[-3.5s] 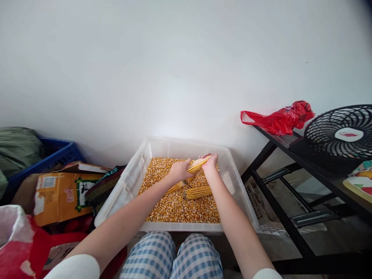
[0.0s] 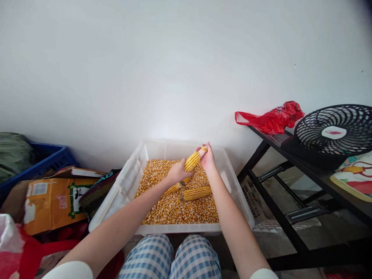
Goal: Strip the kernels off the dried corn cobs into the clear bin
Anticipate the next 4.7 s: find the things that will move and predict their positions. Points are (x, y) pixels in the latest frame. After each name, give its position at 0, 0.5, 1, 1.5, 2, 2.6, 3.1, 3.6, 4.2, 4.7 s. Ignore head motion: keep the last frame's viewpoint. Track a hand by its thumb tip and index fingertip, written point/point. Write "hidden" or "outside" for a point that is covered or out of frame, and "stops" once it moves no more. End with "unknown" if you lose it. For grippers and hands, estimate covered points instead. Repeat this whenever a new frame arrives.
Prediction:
left hand: (192, 173)/(188, 165) (194, 174)/(191, 164) (195, 175)/(195, 167) (192, 170)/(185, 164) (196, 167)/(193, 166) (196, 173)/(194, 168) (196, 177)/(193, 170) (200, 175)/(198, 169) (197, 178)/(193, 169) (200, 174)/(199, 167)
right hand: (209, 143)/(204, 147) (199, 146)/(202, 140) (202, 145)/(201, 140) (202, 145)/(202, 143) (208, 142)/(202, 143) (204, 145)/(203, 148) (208, 148)/(202, 151) (216, 146)/(206, 149) (208, 148)/(197, 150) (213, 144)/(200, 147)

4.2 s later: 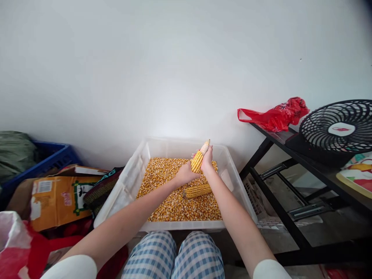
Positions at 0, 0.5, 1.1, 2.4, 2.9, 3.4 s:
partly shelled corn cob: (199, 158) (200, 154) (200, 159) (175, 151) (178, 151) (199, 156)
left hand: (199, 176)/(195, 167) (203, 172)/(202, 165) (197, 176)/(194, 167) (188, 159)/(187, 155) (191, 159)/(184, 158) (201, 171)/(195, 164)
right hand: (210, 146)/(199, 148) (216, 142)/(203, 145) (215, 148)/(203, 150) (188, 153)/(186, 148) (197, 148)/(195, 143) (216, 146)/(205, 145)

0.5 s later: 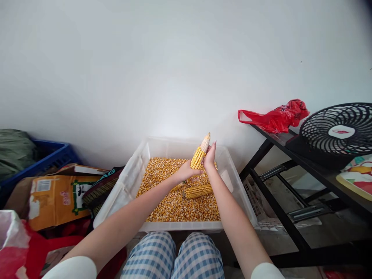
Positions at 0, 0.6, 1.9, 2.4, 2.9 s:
partly shelled corn cob: (199, 154) (199, 159) (175, 151) (178, 151) (199, 156)
left hand: (203, 173)/(201, 165) (197, 176)/(193, 167) (188, 159)/(186, 156) (190, 159)/(184, 158) (200, 172)/(194, 165)
right hand: (216, 142)/(202, 145) (215, 148)/(202, 150) (188, 153)/(186, 148) (197, 148)/(195, 143) (216, 146)/(205, 146)

